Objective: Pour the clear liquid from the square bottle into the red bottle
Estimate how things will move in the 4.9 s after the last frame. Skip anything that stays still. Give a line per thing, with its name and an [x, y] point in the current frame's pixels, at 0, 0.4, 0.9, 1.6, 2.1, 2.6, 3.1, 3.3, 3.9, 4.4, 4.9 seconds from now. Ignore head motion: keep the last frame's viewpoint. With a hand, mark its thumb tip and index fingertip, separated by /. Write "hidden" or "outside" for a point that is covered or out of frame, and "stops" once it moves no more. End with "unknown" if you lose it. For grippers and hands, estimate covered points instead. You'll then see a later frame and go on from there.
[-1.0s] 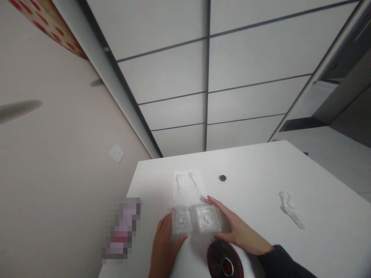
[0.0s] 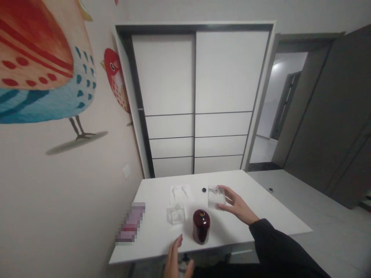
clear square bottle: [216, 198] [216, 203] [221, 206] [216, 202] [214, 200] stops
left hand: [185, 258]/[181, 238] [208, 233]/[192, 212] [208, 233]/[195, 217] [213, 238]/[197, 218] [211, 238]/[199, 217] [211, 238]/[200, 216] [211, 236]/[199, 215] [212, 236]/[200, 215] [211, 235]/[198, 216] [212, 234]/[195, 218] [212, 234]/[195, 217]
right hand: [217, 205]/[217, 188] [217, 207]/[219, 194] [225, 214]/[223, 197] [220, 215]/[219, 199] [217, 212]/[215, 198] [216, 212]/[214, 197] stops

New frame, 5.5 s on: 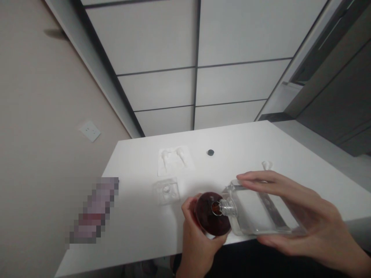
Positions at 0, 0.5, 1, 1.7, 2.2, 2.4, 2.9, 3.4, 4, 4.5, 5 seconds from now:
right hand: [249, 229]/[241, 187] [250, 228]/[242, 187] [248, 234]/[245, 191] [251, 232]/[249, 194] [246, 233]/[248, 189] [248, 231]/[263, 191] [248, 227]/[280, 200] [247, 223]/[271, 196] [247, 232]/[269, 195] [243, 233]/[267, 194] [241, 231]/[264, 195]

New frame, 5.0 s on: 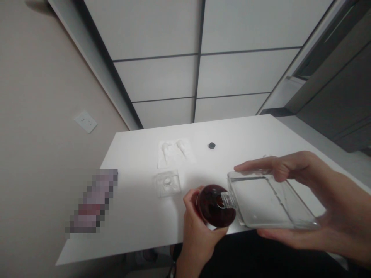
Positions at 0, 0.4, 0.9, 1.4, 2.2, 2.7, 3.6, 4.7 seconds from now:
clear square bottle: [265, 201] [266, 202] [266, 203] [264, 203] [263, 205] [258, 204] [258, 200] [250, 201]
right hand: [250, 224]/[275, 187] [248, 222]/[250, 177] [245, 218]/[256, 185] [250, 214]/[243, 176] [239, 224]/[229, 189] [207, 212]/[201, 181] [246, 212]/[223, 189] [240, 207]/[219, 188]

